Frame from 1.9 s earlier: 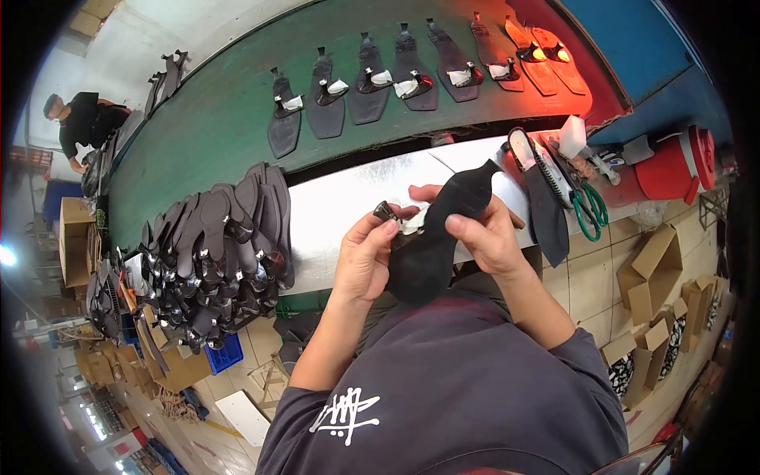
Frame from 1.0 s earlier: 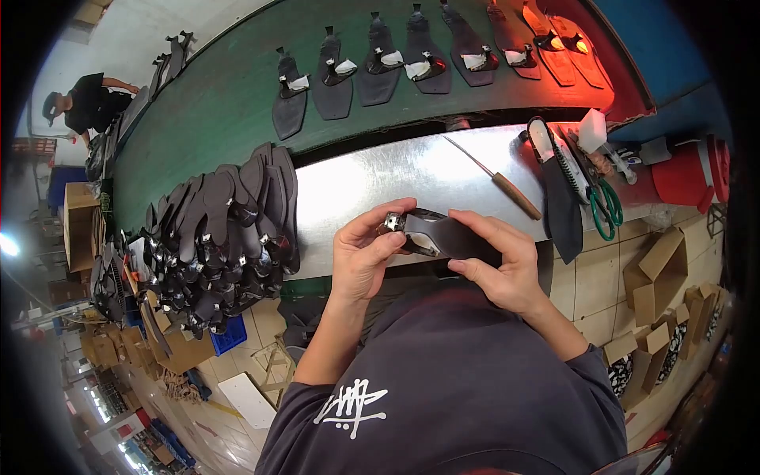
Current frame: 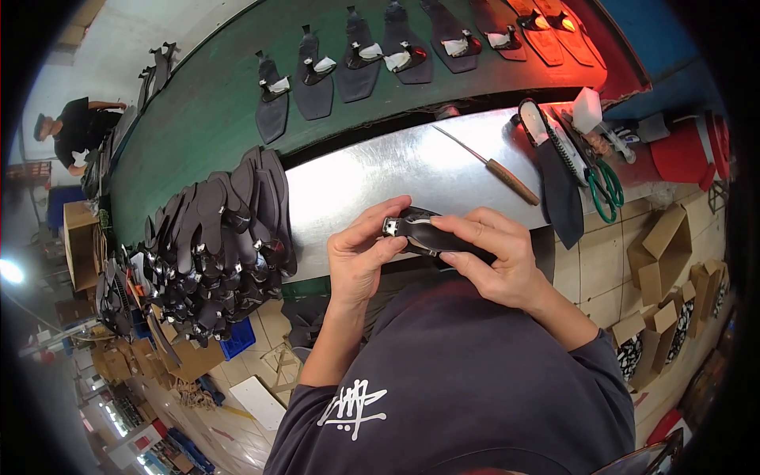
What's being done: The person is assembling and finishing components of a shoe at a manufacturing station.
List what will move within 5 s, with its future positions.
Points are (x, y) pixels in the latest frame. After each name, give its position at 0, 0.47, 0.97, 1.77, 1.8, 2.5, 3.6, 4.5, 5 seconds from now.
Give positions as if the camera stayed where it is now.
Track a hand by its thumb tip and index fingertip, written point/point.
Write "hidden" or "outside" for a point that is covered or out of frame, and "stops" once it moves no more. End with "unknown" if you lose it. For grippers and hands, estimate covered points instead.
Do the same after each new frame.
black shoe sole: (470, 246) (469, 257) (469, 256) (470, 249) (469, 250) (457, 247) (472, 259) (395, 179) (417, 169)
glossy black shoe heel: (407, 230) (409, 241) (417, 248) (412, 241) (409, 240) (406, 242) (412, 259) (341, 241) (374, 240)
wooden-handled awl: (488, 164) (488, 164) (488, 164) (488, 164) (488, 164) (488, 164) (488, 164) (488, 164) (434, 244)
left hand: (402, 243)/(396, 208) (395, 261)/(401, 227) (398, 261)/(411, 232) (402, 251)/(408, 218) (402, 250)/(407, 218) (397, 245)/(410, 215) (408, 245)/(423, 237) (333, 227)/(338, 211) (363, 211)/(378, 211)
right hand: (452, 254)/(439, 220) (447, 265)/(438, 231) (444, 265)/(433, 230) (443, 265)/(434, 250) (443, 268)/(434, 253) (436, 270)/(433, 255) (440, 252)/(447, 249) (496, 145)/(491, 122) (445, 253)/(426, 211)

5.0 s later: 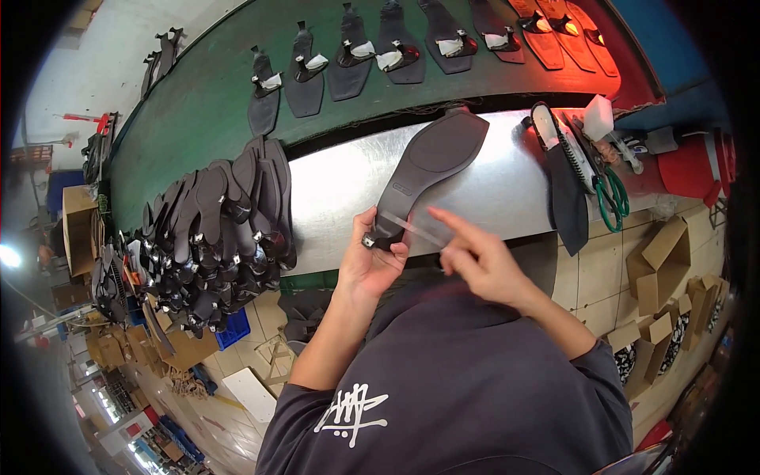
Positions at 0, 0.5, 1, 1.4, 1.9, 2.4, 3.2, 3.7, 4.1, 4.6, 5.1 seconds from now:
black shoe sole: (425, 166) (449, 176) (457, 184) (461, 182) (414, 143) (362, 138) (99, 222) (128, 257) hidden hidden hidden
glossy black shoe heel: (379, 236) (392, 246) (390, 236) (384, 242) (381, 241) (392, 237) (133, 293) hidden hidden hidden hidden
black shoe sole: (264, 96) (264, 96) (264, 96) (264, 96) (264, 96) (264, 96) (264, 96) (264, 96) (264, 96) (255, 94) (396, 116)
glossy black shoe heel: (266, 84) (266, 84) (266, 84) (266, 84) (266, 84) (266, 84) (266, 84) (266, 84) (259, 97) (248, 95) (359, 118)
wooden-handled awl: (442, 243) (442, 236) (429, 256) (433, 250) (426, 260) (424, 253) (440, 203) (477, 150) (499, 156) (501, 149) (519, 161)
left hand: (369, 206)/(384, 207) (389, 211)/(398, 215) (343, 202)/(397, 216) (326, 207)/(388, 214) (325, 186)/(384, 199) (358, 187)/(385, 212) (110, 276)/(104, 263) (149, 166)/(145, 162) (260, 97)/(248, 89) (252, 99)/(244, 92) (380, 137)/(361, 134)
right hand: (451, 253)/(434, 209) (444, 241)/(431, 228) (430, 257)/(420, 226) (439, 257)/(432, 249) (433, 267)/(434, 263) (430, 260)/(435, 259) (449, 203)/(451, 216) (489, 164)/(479, 146) (512, 177)/(505, 148) (501, 180)/(499, 143) (424, 188)/(430, 143)

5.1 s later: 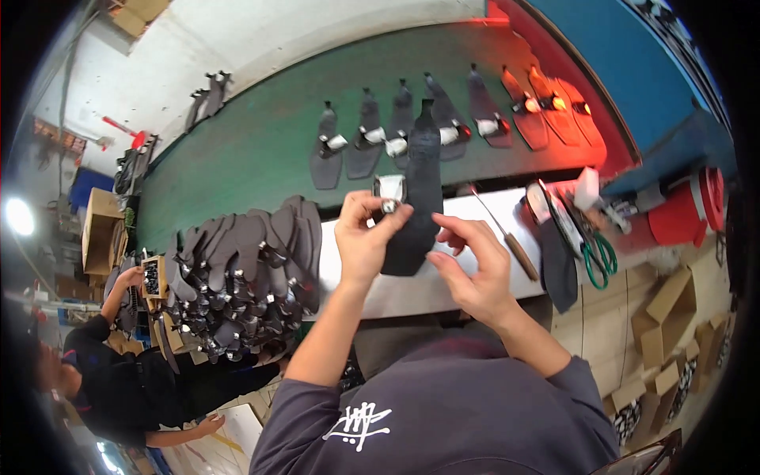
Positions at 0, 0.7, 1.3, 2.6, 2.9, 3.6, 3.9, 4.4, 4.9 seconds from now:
black shoe sole: (418, 196) (457, 260) (489, 285) (466, 303) (469, 305) stops
glossy black shoe heel: (389, 195) (428, 268) (452, 288) (424, 290) (426, 290) stops
left hand: (404, 213)/(390, 209) (444, 281)/(437, 268) (444, 299)/(445, 279) (415, 298)/(419, 272) (419, 305)/(421, 276) (410, 306)/(418, 281) (409, 310)/(420, 284) (412, 311)/(426, 286) (415, 300)/(432, 273)
right hand: (434, 255)/(441, 221) (444, 278)/(447, 267) (514, 266)/(493, 242) (456, 317)/(454, 284) (457, 314)/(454, 282) (451, 322)/(448, 281) (454, 319)/(454, 287) (452, 316)/(452, 287) (452, 308)/(446, 294)

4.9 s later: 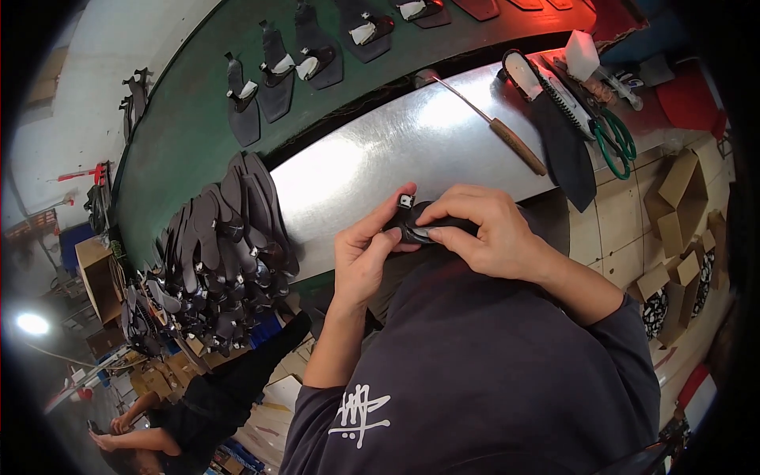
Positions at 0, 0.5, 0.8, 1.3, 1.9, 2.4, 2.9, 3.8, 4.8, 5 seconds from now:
black shoe sole: (465, 224) (465, 223) (465, 227) (465, 224) (468, 224) (473, 235) (462, 230) (409, 141) (424, 156) (439, 161)
glossy black shoe heel: (406, 217) (409, 218) (410, 217) (404, 214) (407, 236) (410, 244) (400, 246) (383, 228) (366, 231) (368, 236)
wooden-handled awl: (492, 122) (492, 122) (492, 122) (492, 122) (492, 122) (492, 122) (492, 122) (428, 232) (428, 222) (422, 231)
left hand: (393, 232)/(404, 193) (402, 229)/(408, 195) (406, 226)/(410, 194) (399, 219)/(401, 187) (402, 228)/(416, 207) (414, 228)/(425, 223) (391, 217)/(407, 225) (373, 195)/(385, 196) (301, 219)/(369, 210) (295, 222)/(367, 211)
right hand: (440, 235)/(428, 218) (438, 245)/(429, 232) (441, 253)/(436, 233) (440, 241)/(437, 228) (447, 232)/(450, 219) (443, 237)/(456, 231) (433, 231)/(434, 216) (427, 234)/(409, 196) (427, 228)/(412, 227) (427, 236)/(416, 229)

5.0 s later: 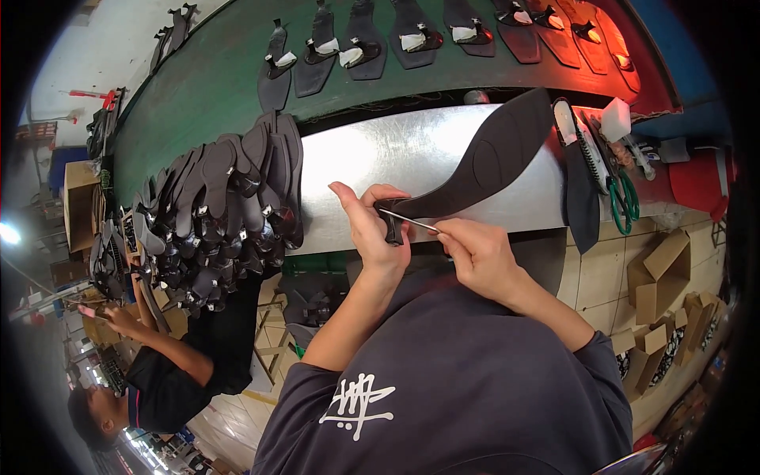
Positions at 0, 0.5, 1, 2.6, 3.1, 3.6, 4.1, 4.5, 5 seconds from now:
black shoe sole: (477, 172) (341, 122) (365, 120) (357, 115) (383, 120) (366, 148) (360, 144) (332, 123) (118, 239)
glossy black shoe heel: (392, 224) (394, 219) (401, 217) (403, 211) (423, 195) (452, 188) (459, 198) (424, 200) (140, 267)
wooden-handled awl: (442, 233) (443, 224) (433, 243) (427, 224) (438, 235) (465, 210) (467, 210) (526, 213) (490, 159)
left hand: (323, 190)/(396, 200) (344, 170)/(397, 181) (375, 167)/(399, 189) (344, 167)/(383, 165) (385, 159)/(407, 139) (437, 197)/(414, 144) (449, 214)/(425, 150) (411, 210)/(409, 162) (118, 259)/(115, 245)
right hand: (446, 238)/(437, 230) (445, 229)/(447, 226) (432, 255)/(440, 252) (430, 227)/(414, 185) (443, 235)/(428, 175) (469, 206)/(450, 167) (467, 211)/(449, 181) (518, 166)/(487, 160) (488, 145)/(465, 142)

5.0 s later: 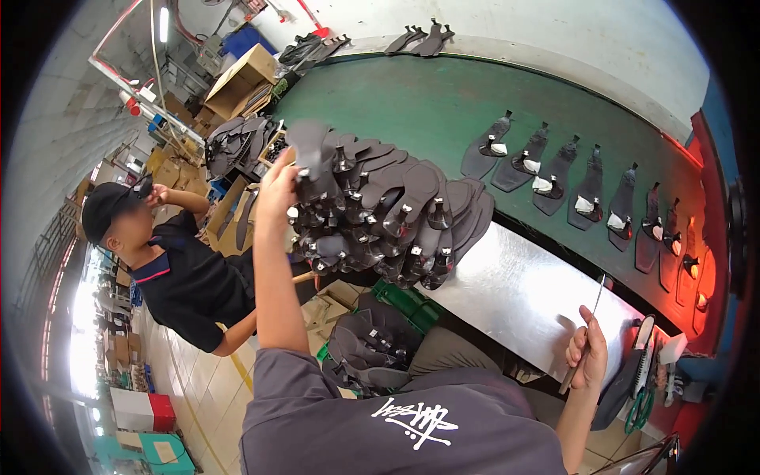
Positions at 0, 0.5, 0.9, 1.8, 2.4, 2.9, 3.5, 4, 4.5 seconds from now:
black shoe sole: (486, 152) (486, 152) (486, 152) (608, 289) (576, 342) (587, 354) (579, 357) (570, 362) (569, 364)
glossy black shoe heel: (493, 147) (493, 147) (478, 140) (585, 266) (564, 312) (571, 325) (543, 332) stops
wooden-handled awl: (589, 329) (610, 316) (609, 321) (616, 333) stops
left hand: (293, 163)/(295, 150) (492, 126)/(471, 95) (483, 145)/(474, 136) (581, 286)/(583, 274) (559, 328)/(565, 315) (563, 332)/(569, 314) (539, 329)/(551, 308) stops
right hand: (596, 319)/(583, 308) (608, 324)/(614, 302) (603, 331)/(615, 308) (586, 318)/(613, 298) (572, 332)/(586, 318) (592, 357)/(610, 325) (563, 372)/(582, 354) (560, 371)/(577, 346) (561, 372)/(575, 347)

